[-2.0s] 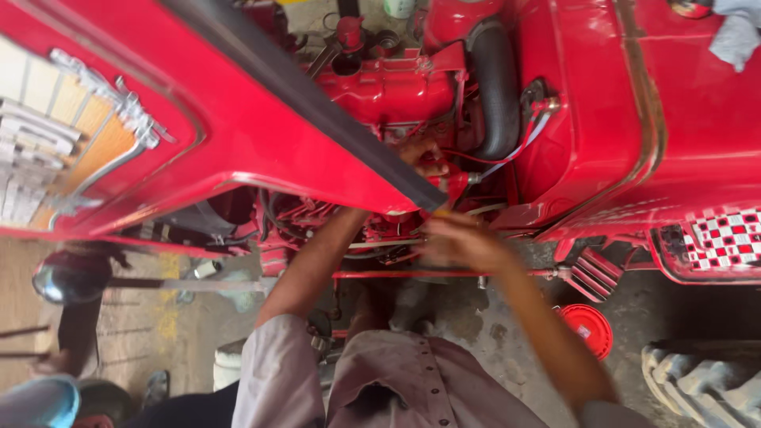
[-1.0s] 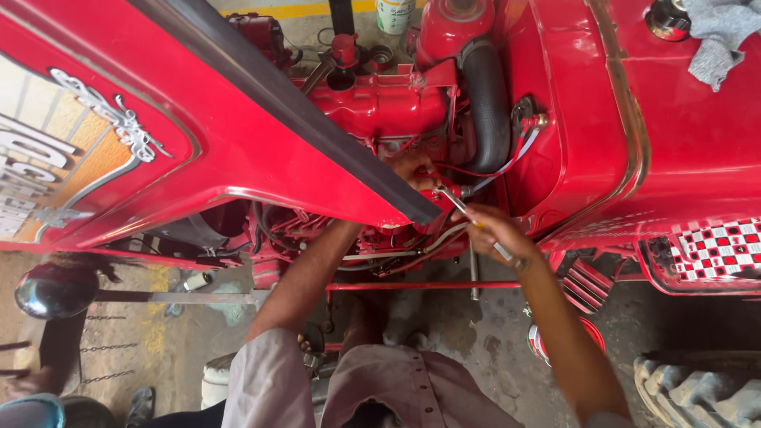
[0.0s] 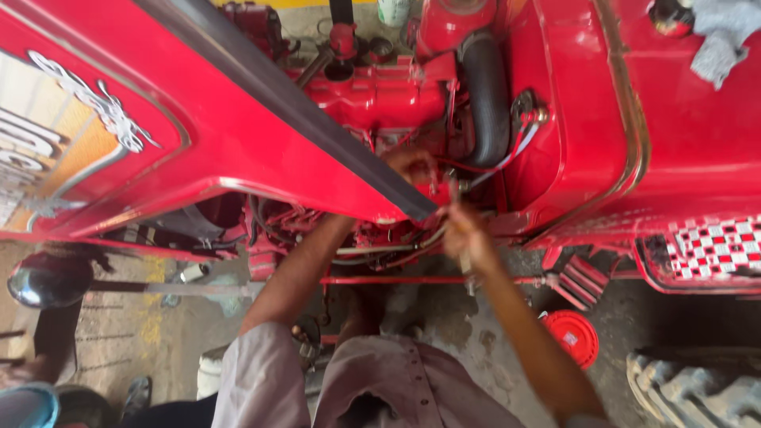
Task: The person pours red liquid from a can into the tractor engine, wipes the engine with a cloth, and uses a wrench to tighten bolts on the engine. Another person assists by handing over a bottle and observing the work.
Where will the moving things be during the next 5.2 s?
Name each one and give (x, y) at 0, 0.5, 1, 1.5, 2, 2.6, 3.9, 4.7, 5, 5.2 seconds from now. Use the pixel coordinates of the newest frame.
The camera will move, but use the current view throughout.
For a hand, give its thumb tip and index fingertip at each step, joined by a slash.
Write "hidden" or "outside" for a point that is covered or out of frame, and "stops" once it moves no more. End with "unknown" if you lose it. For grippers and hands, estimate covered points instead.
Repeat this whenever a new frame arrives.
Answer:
silver wrench with yellow band: (463, 234) (478, 219) (419, 238) (443, 235) (408, 227) (475, 227) (490, 221) (484, 234) (479, 237) (487, 232)
left hand: (432, 179)/(430, 166) (437, 177)/(431, 165) (436, 170)/(437, 168) (439, 180)/(436, 173) (437, 170)/(435, 166) (440, 175)/(437, 164) (445, 186)/(444, 170) (443, 182)/(445, 176) (445, 194)/(445, 183) (451, 193)/(446, 180)
right hand: (454, 212)/(443, 218) (464, 205)/(446, 215) (424, 223)/(414, 227) (438, 214)/(424, 218) (417, 214)/(405, 225) (463, 213)/(452, 218) (511, 227)/(510, 226) (490, 284)/(517, 268) (511, 269)/(509, 258) (517, 257)/(509, 248)

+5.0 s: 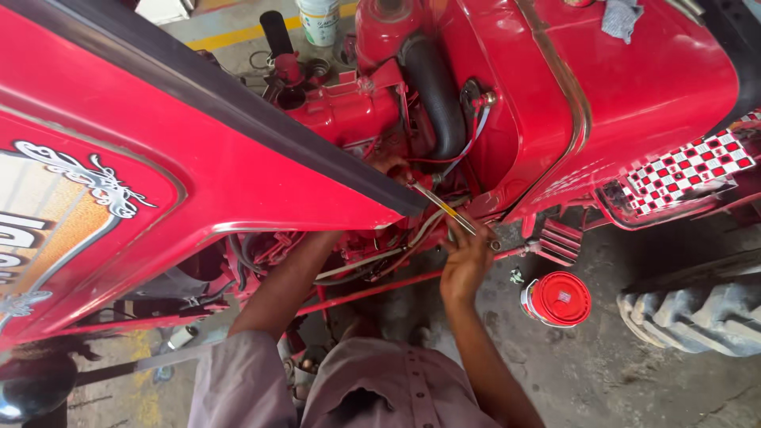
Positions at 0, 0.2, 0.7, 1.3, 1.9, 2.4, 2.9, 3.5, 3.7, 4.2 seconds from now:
silver wrench with yellow band: (449, 210) (456, 204) (463, 186) (467, 195) (467, 189) (427, 168) (410, 167) (414, 171) (413, 167) (413, 161)
left hand: (408, 177)/(406, 168) (413, 175)/(406, 164) (407, 169)/(401, 164) (378, 160)/(384, 159) (408, 170)/(412, 173) (359, 192)/(357, 184) (354, 198)/(350, 191) (361, 199)/(358, 189) (358, 198)/(356, 188) (374, 195)/(369, 180)
right hand: (486, 232)/(482, 223) (488, 220)/(480, 214) (494, 196)/(492, 185) (489, 218)/(497, 200) (500, 191)/(487, 189) (447, 154)/(435, 158) (446, 148)/(440, 145) (450, 160)/(448, 148) (450, 157)/(446, 144) (459, 130)/(444, 141)

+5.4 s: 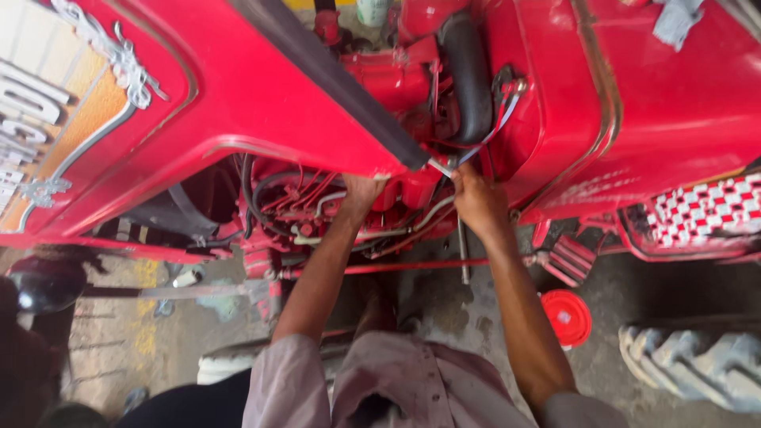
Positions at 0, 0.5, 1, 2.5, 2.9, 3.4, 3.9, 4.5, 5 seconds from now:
silver wrench with yellow band: (461, 182) (461, 181) hidden (419, 143) (419, 138) (425, 121) hidden hidden hidden
left hand: (398, 160)/(389, 144) (398, 161)/(389, 147) (366, 165)/(364, 161) (351, 146)/(334, 136) (348, 137)/(332, 127) (356, 126)/(340, 117) (354, 141)/(347, 137) (347, 141)/(347, 139) (347, 142)/(346, 139)
right hand: (457, 172)/(462, 169) (454, 175)/(459, 176) (419, 142)/(422, 145) (417, 144)/(427, 120) (427, 148)/(431, 124) (432, 145)/(439, 113) (428, 125)/(422, 129) (412, 115)/(409, 120) (407, 119)/(413, 119)

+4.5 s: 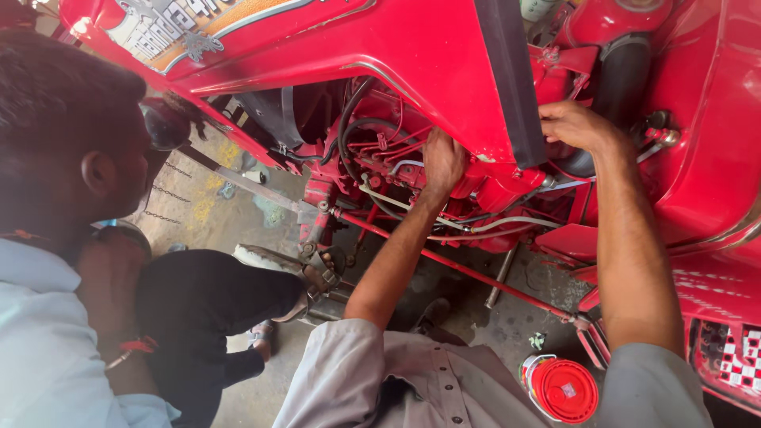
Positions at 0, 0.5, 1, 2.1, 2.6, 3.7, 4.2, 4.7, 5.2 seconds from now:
silver wrench with yellow band: hidden hidden (529, 139) hidden hidden (578, 250) (594, 243) (605, 238) (577, 248)
left hand: (459, 127)/(457, 125) (458, 129)/(456, 125) (457, 134)/(444, 132) (478, 160)/(473, 150) (474, 154)/(468, 152) (430, 228)/(437, 217) (489, 228)/(508, 191) (487, 220)/(508, 185) (473, 203)/(483, 184)
right hand: (532, 129)/(525, 132) (525, 130)/(530, 133) (533, 116)/(548, 121) (540, 165)/(549, 165) (561, 140)/(553, 144) (577, 250)/(579, 240) (585, 242)/(591, 225) (598, 239)/(602, 222) (560, 246)/(577, 231)

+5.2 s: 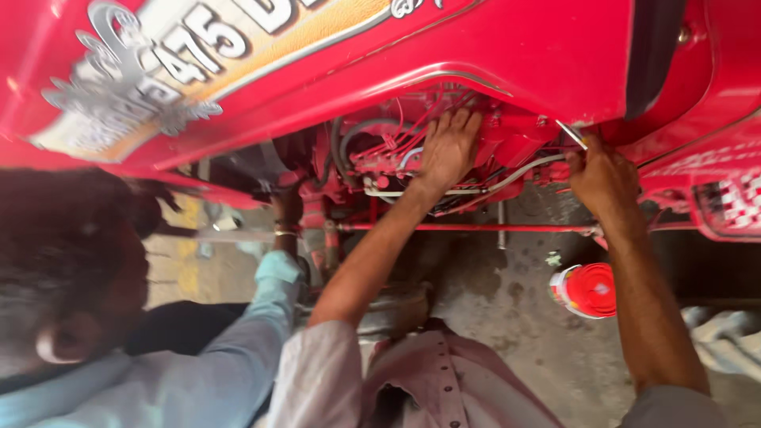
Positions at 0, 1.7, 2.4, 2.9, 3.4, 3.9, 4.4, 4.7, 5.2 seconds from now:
silver wrench with yellow band: (591, 151) hidden hidden hidden (612, 136) (605, 126) (612, 142) (614, 145) hidden
left hand: (476, 139)/(480, 116) (466, 173)/(481, 137) (465, 220)/(469, 201) (467, 199)/(470, 180) (492, 157)/(488, 107) (466, 153)/(480, 109) (470, 157)/(483, 113) (477, 172)/(484, 124) (478, 168)/(484, 118)
right hand: (574, 155)/(586, 135) (527, 129)/(538, 109) unknown

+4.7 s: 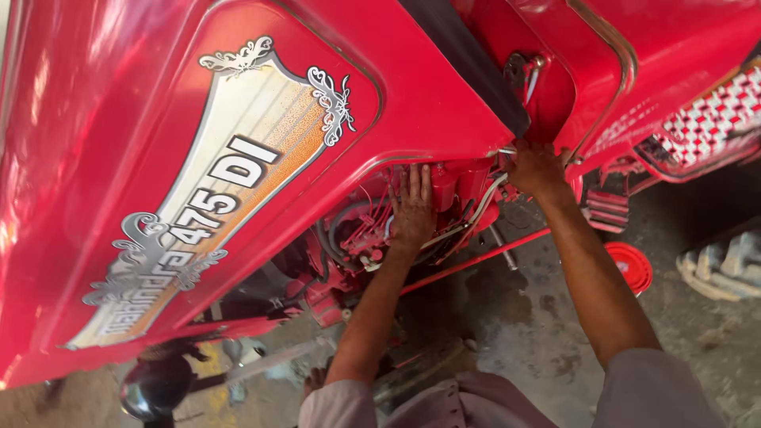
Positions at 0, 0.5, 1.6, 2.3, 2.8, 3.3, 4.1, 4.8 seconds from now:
silver wrench with yellow band: (535, 155) hidden (480, 151) (481, 149) (481, 142) (494, 156) (527, 167) (527, 173)
left hand: (432, 208)/(423, 166) (432, 204)/(422, 162) (419, 203)/(418, 160) (420, 208)/(418, 160) (424, 201)/(419, 152) (439, 190)/(430, 158) (459, 172)/(468, 154) (468, 172)/(463, 160)
right hand: (507, 168)/(518, 150) (491, 149)/(490, 129) (483, 156)/(495, 123) (482, 153)/(491, 129) (488, 155)/(492, 128) (483, 156)/(479, 139) (517, 167)/(510, 160) (556, 196)/(571, 184)

